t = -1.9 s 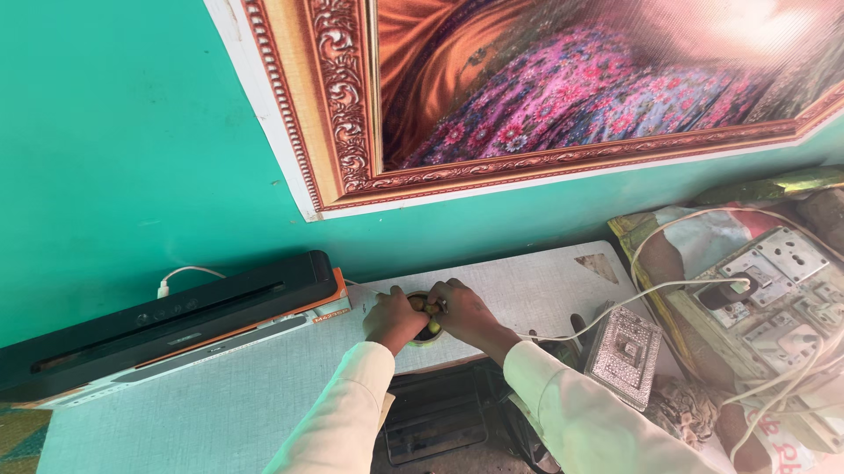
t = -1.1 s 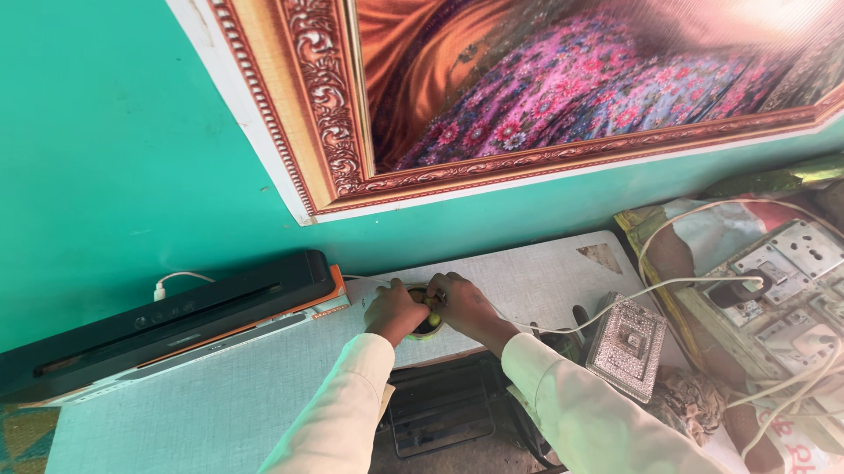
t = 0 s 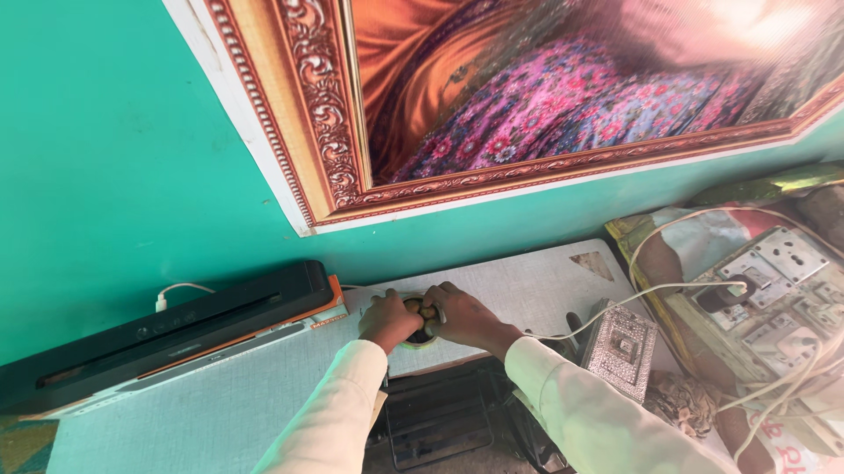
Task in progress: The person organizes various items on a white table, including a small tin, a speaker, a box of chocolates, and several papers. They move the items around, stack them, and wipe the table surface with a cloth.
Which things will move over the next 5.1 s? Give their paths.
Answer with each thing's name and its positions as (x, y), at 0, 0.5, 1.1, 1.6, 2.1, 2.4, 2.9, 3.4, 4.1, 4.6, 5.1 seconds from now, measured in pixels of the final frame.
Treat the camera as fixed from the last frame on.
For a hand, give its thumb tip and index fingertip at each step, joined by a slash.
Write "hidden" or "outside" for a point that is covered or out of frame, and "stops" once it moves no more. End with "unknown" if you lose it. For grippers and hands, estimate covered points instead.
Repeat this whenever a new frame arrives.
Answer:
small round green-yellow tin: (418, 323) (414, 331) (420, 308) (394, 314) (394, 314) (394, 314) (394, 314) (394, 314) (394, 314) (409, 314) (410, 319)
left hand: (420, 320)/(391, 299) (435, 311)/(419, 281) (430, 330)/(415, 280) (331, 305)/(329, 272) (23, 371)/outside outside/(10, 387) outside/(20, 376) (17, 365)/(29, 376) (284, 303)/(266, 323) (378, 338)/(390, 313) (419, 333)/(429, 314)
right hand: (433, 330)/(429, 305) (481, 296)/(485, 271) (468, 322)/(469, 300) (370, 315)/(365, 261) (288, 285)/(326, 266) (273, 283)/(312, 270) (280, 296)/(316, 283) (280, 298)/(326, 286) (440, 286)/(439, 270) (433, 328)/(435, 301) (443, 309)/(455, 281)

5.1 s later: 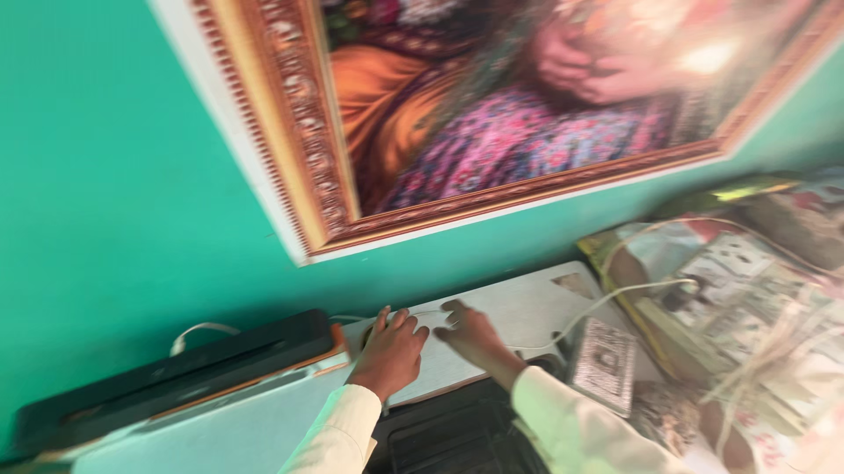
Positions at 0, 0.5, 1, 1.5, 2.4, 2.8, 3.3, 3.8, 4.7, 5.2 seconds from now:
ornate silver box: (605, 365) (626, 362) (601, 332) (455, 340) (459, 328) (448, 330) stops
white charging cable: (574, 324) (574, 324) (527, 274) (511, 277) (490, 296) (515, 332) stops
left hand: (414, 353)/(422, 335) (543, 380)/(544, 357) (508, 294)/(533, 277) (469, 295)/(502, 282) (426, 311)/(457, 295) (416, 332)/(433, 304) (407, 338)/(411, 335) (405, 322)/(411, 317) (408, 317)/(413, 311) (407, 310)/(412, 304)
right hand: (436, 333)/(446, 307) (615, 359)/(656, 323) (567, 356)/(609, 304) (442, 356)/(457, 303) (437, 343)/(477, 285) (475, 363)/(449, 300) (470, 356)/(436, 298) (476, 354)/(442, 298) (476, 349)/(440, 298) (478, 359)/(443, 298)

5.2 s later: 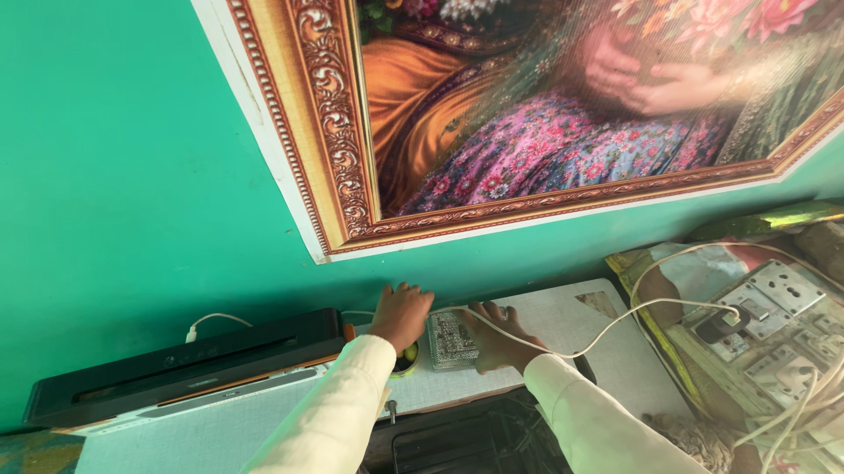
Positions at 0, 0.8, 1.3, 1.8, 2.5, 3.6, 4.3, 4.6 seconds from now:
white charging cable: (527, 342) (578, 325) stops
left hand: (417, 316)/(423, 311) (442, 292)/(444, 291) (736, 236)/(721, 230) outside outside outside outside outside
right hand: (487, 375)/(456, 307) (486, 364)/(496, 348) (843, 244)/(817, 236) outside outside outside outside outside

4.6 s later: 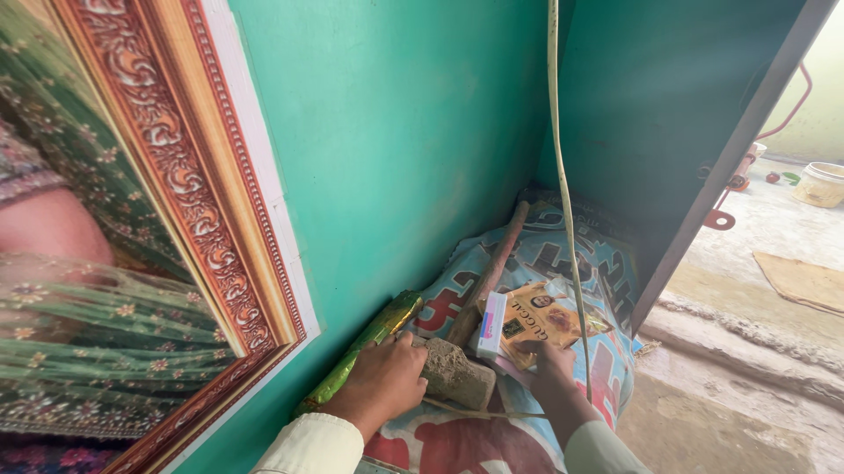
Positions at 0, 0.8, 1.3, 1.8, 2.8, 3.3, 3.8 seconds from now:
orange Guggal packet: (538, 324) (490, 336) outside hidden hidden hidden hidden
small white and pink carton: (492, 324) (433, 356) outside hidden hidden hidden hidden
stack of papers and booklets: (508, 359) (468, 414) outside hidden hidden hidden hidden
left hand: (422, 383)/(414, 363) (448, 364)/(373, 348) outside unknown
right hand: (517, 343)/(535, 342) (476, 379)/(472, 369) outside unknown

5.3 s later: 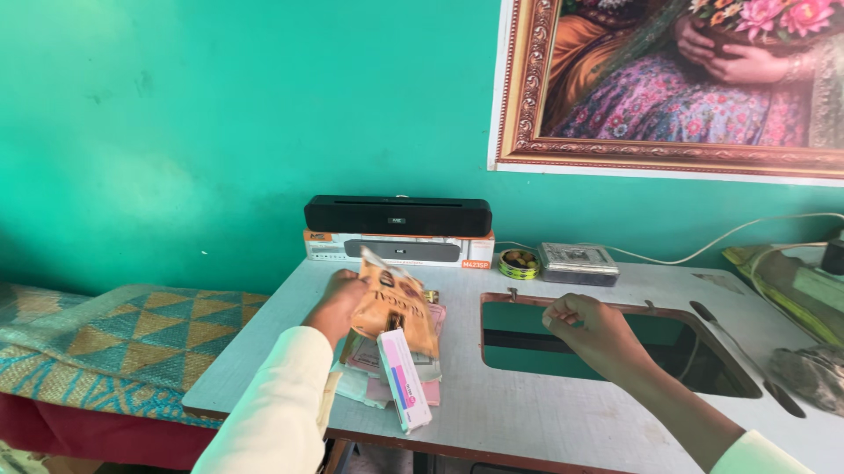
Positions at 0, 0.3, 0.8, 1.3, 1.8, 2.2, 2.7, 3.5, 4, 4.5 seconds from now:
orange Guggal packet: (393, 305) (382, 263) (593, 308) (673, 404) (684, 386) (658, 394) (690, 396) (751, 462) (730, 436) (730, 416)
crumpled grey-brown cloth: (810, 378) (810, 378) (810, 378) (826, 369) (700, 444) (700, 420) (756, 400) (750, 389) (786, 377) (789, 411)
left hand: (368, 278)/(364, 283) (348, 245)/(345, 243) (552, 272)/(558, 273) (635, 363)/(647, 359) (633, 369)/(659, 369) (634, 370)/(657, 370) (659, 382)/(656, 396) (695, 402)/(691, 404) (679, 384)/(677, 385) (677, 370)/(679, 371)
right hand: (548, 322)/(551, 321) (564, 327)/(568, 326) (699, 345)/(702, 339) outside (667, 416)/(664, 376) (672, 419)/(688, 368) (767, 395)/(774, 367) (762, 375)/(757, 367) (790, 370)/(780, 355) (804, 409)/(789, 380)

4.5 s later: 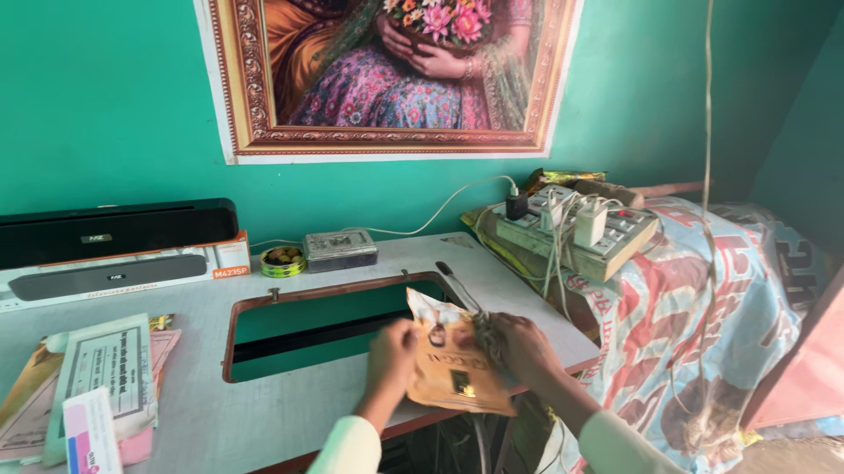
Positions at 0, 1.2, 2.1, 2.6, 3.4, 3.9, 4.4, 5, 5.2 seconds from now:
orange Guggal packet: (455, 357) (502, 375) (477, 355) (485, 357) (479, 358) (472, 342) (475, 354) (475, 350) (470, 348)
crumpled grey-brown cloth: (492, 338) (517, 292) (467, 335) (471, 329) (530, 323) (535, 344) (491, 317) (466, 324) (478, 311)
left hand: (417, 331)/(420, 332) (479, 295)/(479, 314) (427, 352)/(437, 348) (436, 355)/(449, 352) (428, 348)/(431, 338) (425, 345)/(424, 330) (431, 342)/(429, 331) (426, 349)/(429, 338) (426, 344)/(426, 329)
right hand: (498, 334)/(488, 315) (526, 288)/(519, 282) (462, 354)/(457, 316) (459, 345)/(452, 332) (535, 306)/(530, 299) (529, 329)/(531, 323) (493, 327)/(488, 312) (456, 326)/(447, 312) (492, 312)/(486, 299)

